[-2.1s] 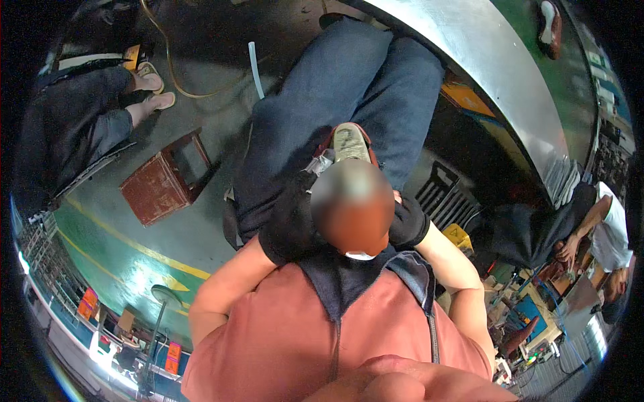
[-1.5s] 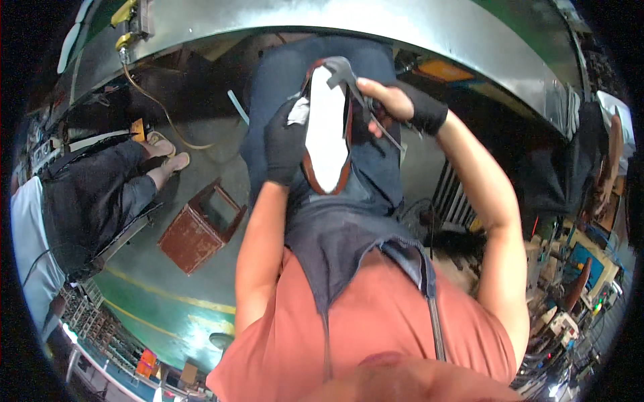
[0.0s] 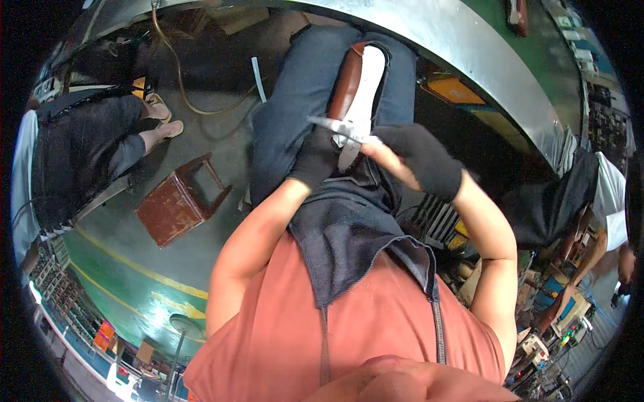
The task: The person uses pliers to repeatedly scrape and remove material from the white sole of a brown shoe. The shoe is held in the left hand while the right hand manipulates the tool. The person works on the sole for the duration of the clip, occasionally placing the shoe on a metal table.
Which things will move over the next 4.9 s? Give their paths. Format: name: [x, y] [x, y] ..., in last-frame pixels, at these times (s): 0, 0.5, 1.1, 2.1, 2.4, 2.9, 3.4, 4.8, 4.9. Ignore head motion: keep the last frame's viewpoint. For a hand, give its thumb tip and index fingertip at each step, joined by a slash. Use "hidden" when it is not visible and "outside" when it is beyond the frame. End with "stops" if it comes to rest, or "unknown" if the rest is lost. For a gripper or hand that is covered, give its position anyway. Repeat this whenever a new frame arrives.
metal lasting pliers: [347, 131] [370, 124] [408, 155] [396, 127] [399, 126] [419, 132] [418, 137] [403, 109] [413, 115]
left hand: [343, 144]/[339, 131] [351, 151]/[340, 129] [357, 124]/[348, 102] [360, 103]/[356, 80] [386, 145]/[376, 91] [391, 104]/[377, 87] [371, 120]/[350, 87] [372, 154]/[356, 100] [372, 157]/[357, 100]
right hand: [369, 147]/[382, 150] [382, 139]/[390, 151] [420, 171]/[422, 179] [406, 151]/[405, 151] [410, 141]/[420, 146] [432, 148]/[441, 157] [428, 156]/[432, 162] [416, 135]/[421, 143] [424, 138]/[427, 148]

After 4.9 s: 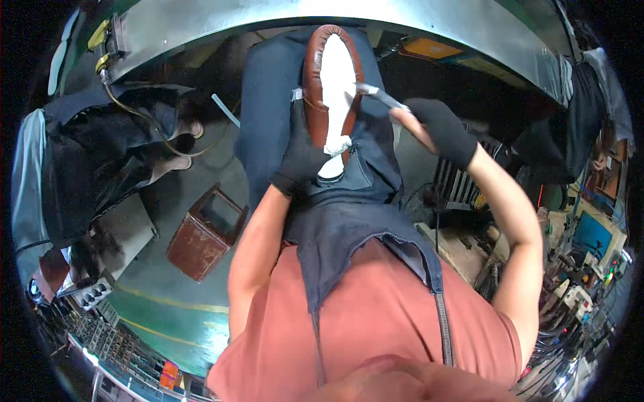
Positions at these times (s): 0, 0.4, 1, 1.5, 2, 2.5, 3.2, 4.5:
metal lasting pliers: [377, 94] [371, 117] [371, 79] [375, 83] [372, 113] [336, 94] hidden [335, 69]
brown shoe with white sole: [332, 100] outside outside outside hidden hidden hidden hidden
brown shoe with white sole: hidden outside outside outside [314, 112] [330, 105] [325, 138] [318, 117]
left hand: [351, 150]/[317, 99] outside outside outside [309, 59]/[315, 50] [295, 33]/[339, 56] [333, 150]/[326, 111] [310, 113]/[291, 93]
right hand: [395, 116]/[405, 122] [375, 128]/[366, 151] [374, 73]/[369, 100] [375, 88]/[371, 112] [386, 138]/[372, 161] [343, 124]/[337, 144] [325, 200]/[320, 190] [346, 67]/[341, 95]

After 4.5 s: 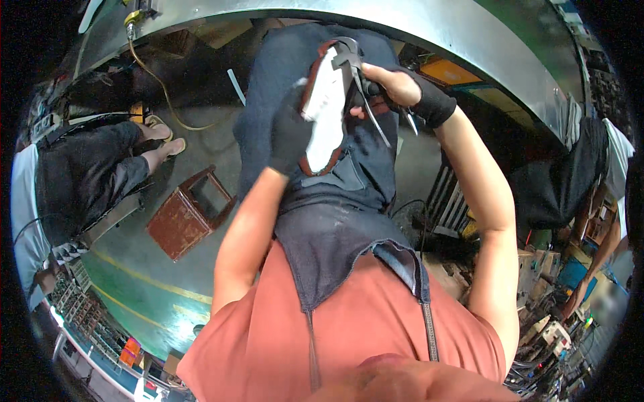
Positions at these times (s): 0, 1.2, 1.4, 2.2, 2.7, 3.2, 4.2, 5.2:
metal lasting pliers: [352, 66] [358, 127] [357, 114] [399, 106] [385, 118] [367, 120] [374, 90] [383, 86]
brown shoe with white sole: [327, 109] [339, 112] [341, 102] [334, 110] [347, 101] [359, 92] [352, 94] [352, 104]
left hand: [319, 105]/[305, 82] [310, 143]/[308, 132] [327, 130]/[319, 121] [303, 159]/[291, 116] [335, 123]/[321, 95] [346, 114]/[316, 85] [355, 80]/[348, 68] [359, 98]/[359, 84]
right hand: [363, 66]/[352, 93] [372, 142]/[375, 159] [373, 133]/[388, 151] [409, 131]/[406, 148] [402, 137]/[403, 144] [388, 123]/[401, 149] [388, 108]/[398, 108] [394, 109]/[410, 117]

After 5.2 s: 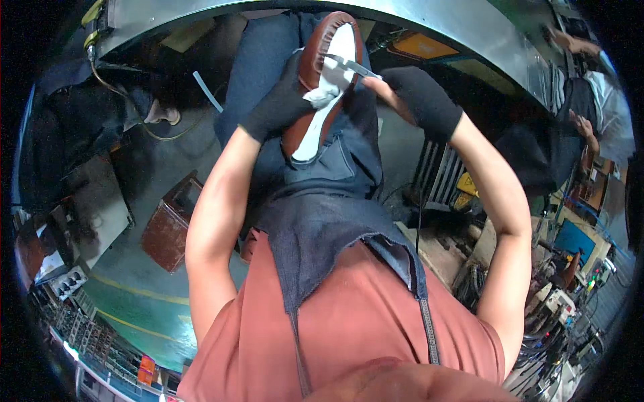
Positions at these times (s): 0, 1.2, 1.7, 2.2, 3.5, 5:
metal lasting pliers: [352, 66] [346, 105] [346, 75] [348, 70] [324, 75] [295, 83]
brown shoe with white sole: [324, 87] outside outside outside hidden hidden
brown shoe with white sole: hidden hidden hidden outside [292, 83] [289, 73]
left hand: [328, 81]/[327, 67] outside unknown
right hand: [367, 89]/[385, 95] [354, 105]/[345, 132] [349, 58]/[345, 81] [351, 56]/[346, 73] [344, 85]/[326, 112] [302, 108]/[307, 132]

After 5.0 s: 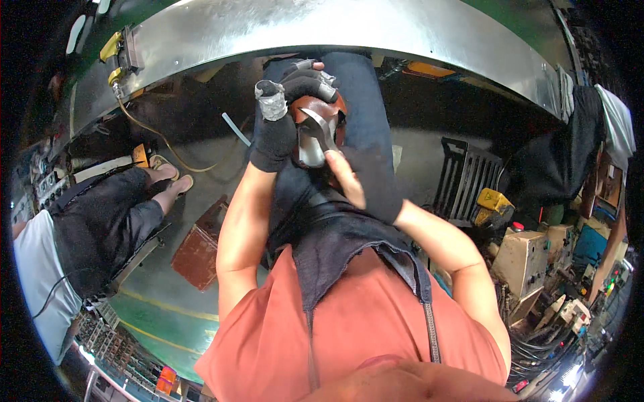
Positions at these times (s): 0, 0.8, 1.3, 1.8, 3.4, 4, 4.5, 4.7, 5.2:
metal lasting pliers: [322, 131] [329, 104] [334, 88] [329, 124] [331, 176] [385, 150] [355, 138] [360, 141] [367, 130]
brown shoe with white sole: [317, 129] [352, 203] [323, 127] [320, 132] [335, 122] [338, 118] [339, 111] [343, 102] [340, 114]
left hand: [264, 86]/[326, 96] [350, 210]/[328, 160] [318, 119]/[297, 102] [305, 131]/[315, 122] [340, 184]/[318, 151] [321, 151]/[313, 130] [341, 151]/[311, 124] [335, 131]/[309, 105] [315, 108]/[332, 101]
right hand: [330, 156]/[335, 174] [367, 243]/[355, 228] [344, 87]/[342, 119] [343, 139]/[363, 135] [351, 201]/[362, 186] [400, 169]/[401, 178] [369, 148]/[382, 135] [378, 153]/[396, 148] [384, 148]/[394, 152]

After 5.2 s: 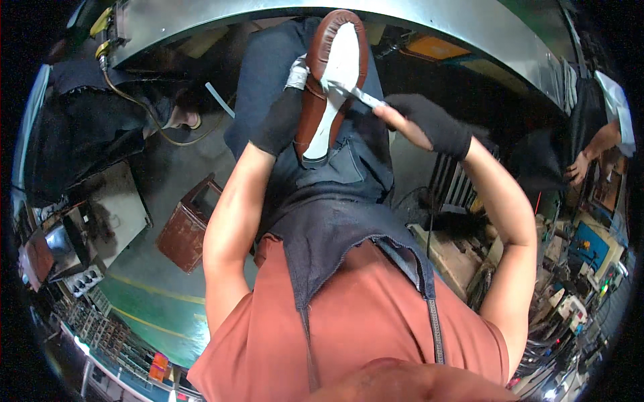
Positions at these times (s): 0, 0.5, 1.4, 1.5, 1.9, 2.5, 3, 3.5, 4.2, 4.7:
metal lasting pliers: [357, 94] [369, 93] [375, 128] [373, 130] [352, 105] [350, 76] [360, 95] [328, 148] [356, 110] [343, 116]
brown shoe with white sole: [331, 86] [331, 87] [319, 93] [317, 96] outside outside outside hidden hidden hidden
brown shoe with white sole: hidden hidden hidden hidden hidden hidden outside [328, 124] [357, 95] [353, 73]
left hand: [301, 71]/[320, 66] [338, 82]/[324, 63] [327, 108]/[305, 64] [323, 109]/[303, 66] outside outside [178, 25]/[170, 7] [316, 45]/[325, 52] [284, 41]/[320, 51] [288, 47]/[326, 60]
right hand: [376, 113]/[387, 121] [390, 113]/[408, 114] [379, 141]/[367, 164] [376, 144]/[364, 166] [360, 113]/[351, 138] [356, 67]/[349, 92] [366, 105]/[355, 130] [346, 175]/[335, 193] [371, 126]/[343, 140] [358, 133]/[325, 154]

